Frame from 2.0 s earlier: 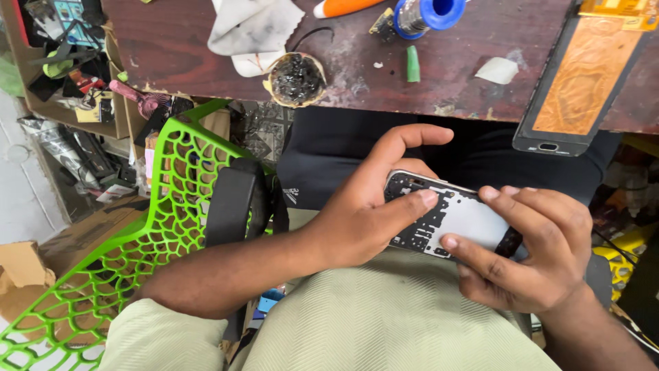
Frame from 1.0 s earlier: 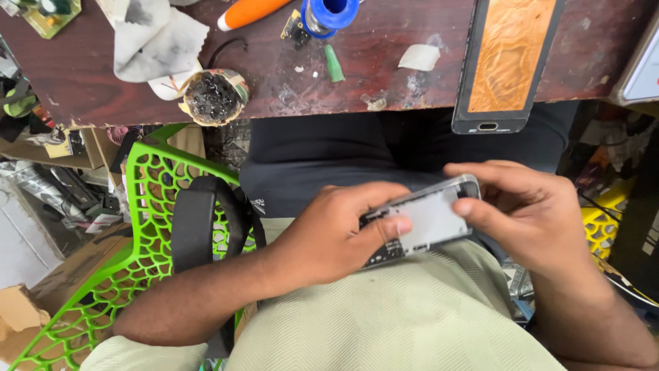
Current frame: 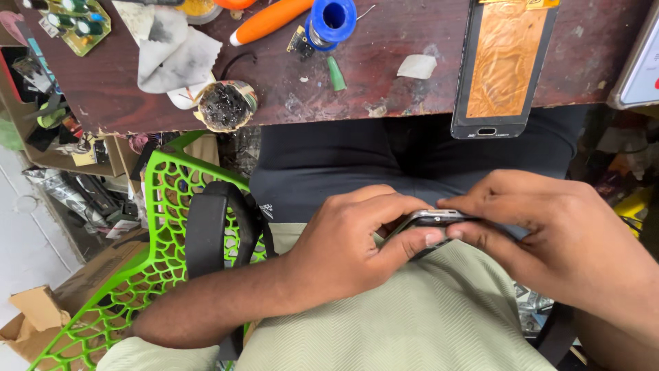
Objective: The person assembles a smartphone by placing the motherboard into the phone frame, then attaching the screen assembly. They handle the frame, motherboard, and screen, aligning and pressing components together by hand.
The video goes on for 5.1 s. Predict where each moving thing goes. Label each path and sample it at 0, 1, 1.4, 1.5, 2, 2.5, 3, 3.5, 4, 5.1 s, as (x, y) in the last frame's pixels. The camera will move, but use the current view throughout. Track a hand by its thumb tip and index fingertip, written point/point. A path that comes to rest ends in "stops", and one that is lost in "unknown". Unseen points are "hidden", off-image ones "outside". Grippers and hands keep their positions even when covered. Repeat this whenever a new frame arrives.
silver phone frame with black and gray inner plate: (427, 229) (402, 208) (390, 209) (401, 209) (447, 194) (502, 180) (507, 146) (512, 167) (488, 177) (488, 177)
left hand: (435, 238)/(427, 214) (387, 210)/(390, 194) (387, 211)/(383, 185) (390, 210)/(394, 191) (426, 204)/(434, 178) (472, 198)/(494, 158) (494, 161)/(473, 134) (521, 170)/(535, 146) (503, 179)/(492, 166) (495, 183)/(488, 147)
right hand: (460, 237)/(450, 215) (418, 202)/(420, 187) (431, 213)/(417, 195) (426, 213)/(410, 197) (474, 197)/(477, 180) (521, 169)/(527, 146) (515, 168)/(548, 107) (533, 177)/(524, 148) (521, 172)/(529, 159) (498, 189)/(498, 171)

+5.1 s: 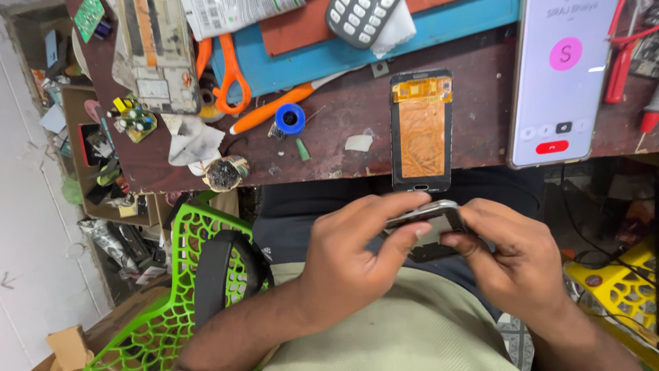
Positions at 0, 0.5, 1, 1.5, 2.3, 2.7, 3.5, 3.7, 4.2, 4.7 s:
silver phone frame with black and gray inner plate: (427, 227) (427, 240) (435, 236) (438, 236) (436, 231) (429, 198) (431, 222) (434, 224) (443, 219) (436, 219)
left hand: (417, 231)/(408, 203) (410, 249)/(413, 223) (407, 245)/(416, 230) (420, 248)/(447, 235) (411, 232)/(448, 203) (407, 206)/(395, 154) (432, 201)/(420, 168) (434, 201)/(421, 169) (443, 199)/(429, 167) (432, 202)/(425, 161)
right hand: (448, 237)/(447, 221) (458, 240)/(455, 225) (452, 237)/(447, 213) (466, 232)/(459, 221) (450, 227)/(450, 203) (456, 227)/(455, 184) (452, 220)/(464, 194) (458, 219)/(464, 198) (466, 213)/(472, 191) (461, 209)/(468, 188)

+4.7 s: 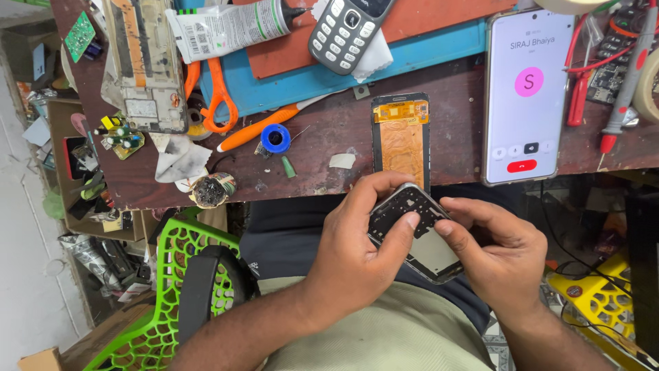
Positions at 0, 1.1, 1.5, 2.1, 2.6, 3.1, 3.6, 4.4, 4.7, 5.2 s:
silver phone frame with black and gray inner plate: (417, 235) (428, 234) (424, 237) (424, 237) (408, 232) (376, 236) (319, 234) (347, 246) (349, 263) (368, 279)
phone screen assembly with copper backing: (402, 147) (402, 147) (402, 147) (402, 147) (402, 147) (402, 147) (403, 151) (392, 210) (415, 213) (416, 220)
left hand: (411, 219)/(404, 180) (416, 224)/(415, 182) (410, 230)/(410, 186) (410, 230)/(413, 189) (400, 232)/(382, 174) (390, 267)/(402, 171) (265, 216)/(336, 172) (333, 284)/(375, 215) (378, 317)/(371, 222) (400, 311)/(373, 228)
right hand: (441, 224)/(447, 204) (457, 219)/(466, 208) (450, 225)/(459, 207) (451, 223)/(469, 208) (414, 257)/(408, 221) (394, 278)/(392, 243) (413, 198)/(424, 207) (415, 243)/(405, 224) (421, 229)/(408, 203) (429, 237)/(414, 210)

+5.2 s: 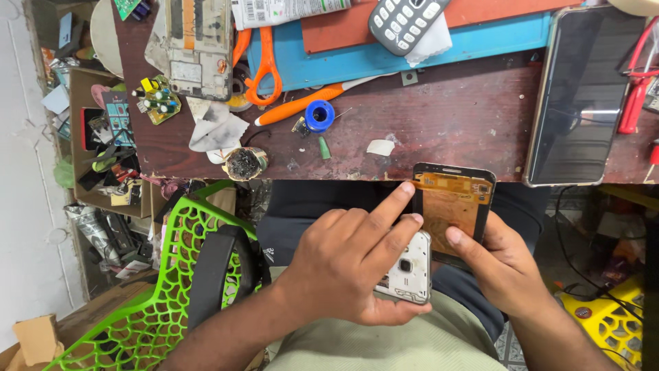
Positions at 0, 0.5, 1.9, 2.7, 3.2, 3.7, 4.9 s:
silver phone frame with black and gray inner plate: (399, 268) (373, 229) (394, 233) (386, 229) (386, 229) (382, 228) (372, 221)
phone screen assembly with copper backing: (451, 214) (465, 206) (410, 222) (404, 221) (407, 225) (402, 226) (380, 208)
left hand: (429, 304)/(410, 216) (339, 216)/(384, 170) (378, 245)/(396, 174) (386, 253)/(390, 176) (393, 257)/(388, 204) (374, 241)/(383, 204) (330, 206)/(336, 177)
right hand: (456, 236)/(441, 208) (497, 235)/(451, 191) (424, 269)/(418, 219) (404, 278)/(402, 222) (402, 283)/(401, 226) (402, 295)/(400, 227) (433, 262)/(435, 258)

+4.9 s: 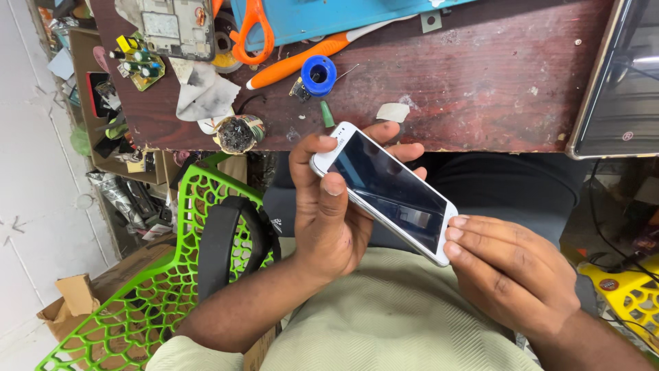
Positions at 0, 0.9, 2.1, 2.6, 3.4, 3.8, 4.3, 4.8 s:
silver phone frame with black and gray inner plate: (381, 198) (413, 258) (371, 202) (426, 180) (424, 190) (422, 191) (396, 185) (393, 202)
phone screen assembly with copper backing: (387, 192) (421, 257) (379, 197) hidden hidden hidden (402, 183) (399, 202)
left hand: (332, 184)/(339, 149) (448, 312)/(437, 331) (364, 224)/(353, 171) (395, 203)/(364, 134) (382, 196)/(371, 154) (378, 194)/(368, 162) (417, 231)/(359, 132) (404, 240)/(361, 129)
right hand: (449, 242)/(452, 239) (422, 226)/(422, 201) (414, 273)/(431, 195) (467, 200)/(425, 176) (473, 203)/(423, 178) (473, 207)/(425, 180) (434, 241)/(418, 192) (428, 259)/(415, 200)

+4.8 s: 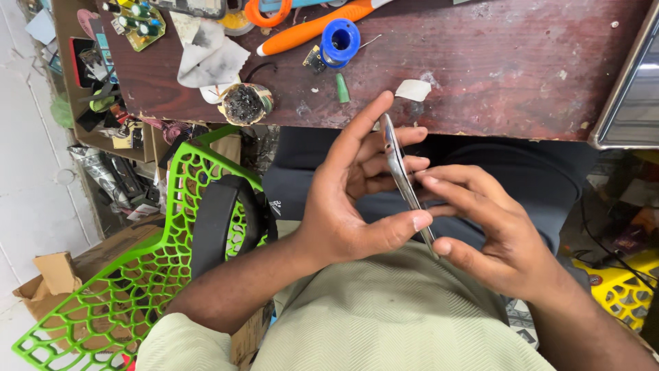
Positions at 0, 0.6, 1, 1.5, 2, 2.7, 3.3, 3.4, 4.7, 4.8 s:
silver phone frame with black and gray inner plate: (406, 185) (402, 183) (399, 180) (402, 183) (399, 180) (399, 183) (399, 178) (393, 174) (442, 88) (442, 88)
phone screen assembly with copper backing: (412, 185) (424, 166) (419, 160) (413, 163) (428, 157) (425, 176) (441, 170) (454, 162) (521, 138) (519, 139)
left hand: (418, 224)/(378, 106) (409, 210)/(371, 98) (405, 205)/(367, 95) (406, 200)/(356, 95) (406, 215)/(368, 138) (405, 219)/(388, 130) (399, 215)/(391, 133) (382, 196)/(391, 132) (450, 131)/(435, 8) (449, 132)/(432, 13)
right hand: (436, 246)/(426, 184) (462, 220)/(436, 175) (464, 212)/(442, 172) (453, 211)/(448, 166) (484, 208)/(457, 170) (449, 238)/(454, 170) (461, 240)/(471, 167) (482, 229)/(475, 162) (613, 171)/(517, 122) (615, 173)/(515, 124)

